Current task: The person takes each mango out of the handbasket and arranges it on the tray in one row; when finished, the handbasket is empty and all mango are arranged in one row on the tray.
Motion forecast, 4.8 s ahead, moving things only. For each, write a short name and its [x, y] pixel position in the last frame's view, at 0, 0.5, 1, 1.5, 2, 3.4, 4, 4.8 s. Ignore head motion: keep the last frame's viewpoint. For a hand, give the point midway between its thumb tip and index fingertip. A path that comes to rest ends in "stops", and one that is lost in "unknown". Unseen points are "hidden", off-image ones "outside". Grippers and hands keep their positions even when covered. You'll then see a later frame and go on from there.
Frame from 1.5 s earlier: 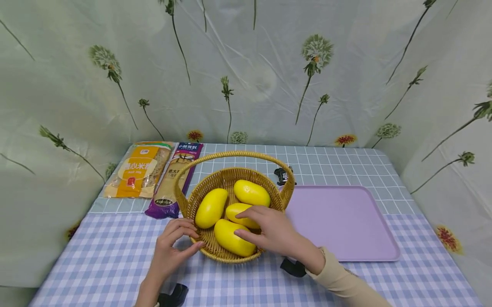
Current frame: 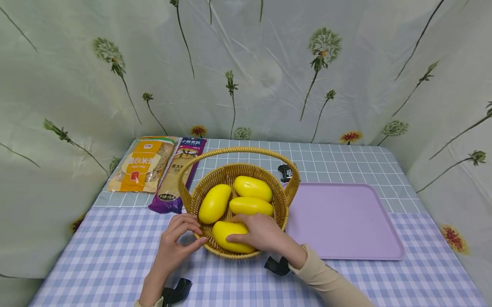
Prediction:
yellow mango: [234, 237] [235, 236] [235, 235] [236, 228] [245, 220] [309, 214] [310, 209] [305, 212]
right hand: [226, 232] [226, 233] [228, 233] [227, 225] [239, 221] [312, 209] [313, 202] [307, 205]

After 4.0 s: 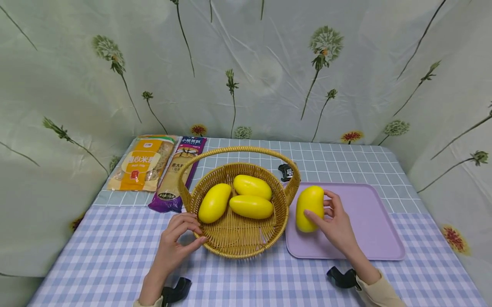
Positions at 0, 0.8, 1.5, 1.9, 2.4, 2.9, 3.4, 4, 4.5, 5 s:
right hand: [313, 202] [307, 204] [307, 202] [308, 201] [309, 200] [309, 201] [314, 200] [319, 198] [306, 205] [278, 208]

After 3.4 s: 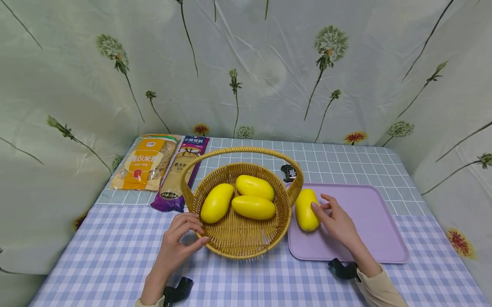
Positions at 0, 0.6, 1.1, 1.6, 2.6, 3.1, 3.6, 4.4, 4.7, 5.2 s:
yellow mango: [254, 207] [254, 207] [254, 207] [254, 207] [254, 207] [252, 209] [250, 214] [247, 218] stops
right hand: [317, 201] [322, 200] [309, 207] [281, 210] [246, 200] [246, 203] [243, 210] [239, 214] stops

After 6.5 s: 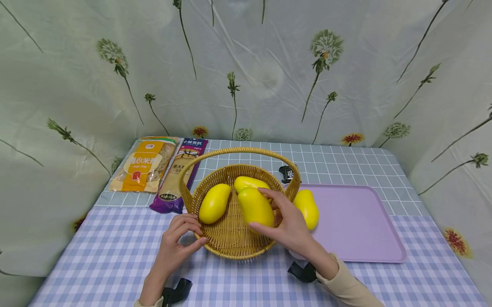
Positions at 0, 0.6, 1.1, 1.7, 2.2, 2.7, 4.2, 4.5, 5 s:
yellow mango: [257, 211] [285, 209] [314, 206] [331, 203] [335, 203] [334, 208] [331, 212] stops
right hand: [253, 209] [286, 212] [318, 208] [333, 199] [335, 198] [332, 201] [329, 204] [330, 204] [334, 203]

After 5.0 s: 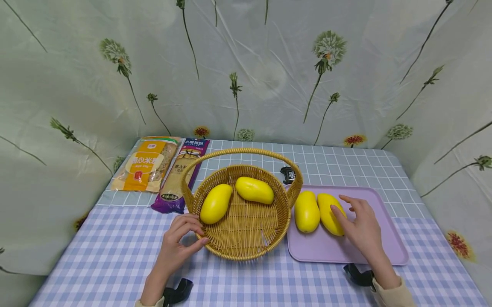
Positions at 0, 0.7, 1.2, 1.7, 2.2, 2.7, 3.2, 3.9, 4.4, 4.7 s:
right hand: [336, 204] [314, 207] [288, 209] [261, 200] [244, 197] [241, 194] stops

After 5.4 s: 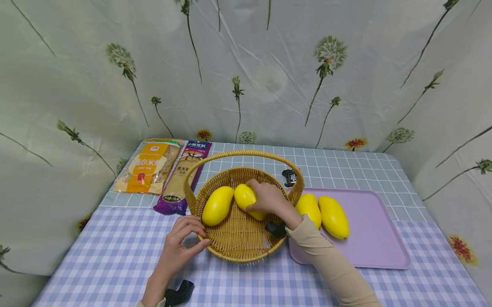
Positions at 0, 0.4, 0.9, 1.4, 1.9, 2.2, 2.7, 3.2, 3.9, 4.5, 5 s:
yellow mango: [250, 201] [247, 198] [246, 191] [252, 191] [263, 201] [281, 203] [322, 199] [350, 197] [362, 205] [358, 214] [357, 216]
right hand: [243, 198] [240, 194] [241, 188] [248, 191] [262, 203] [283, 205] [326, 200] [353, 196] [366, 201] [359, 209] [359, 211]

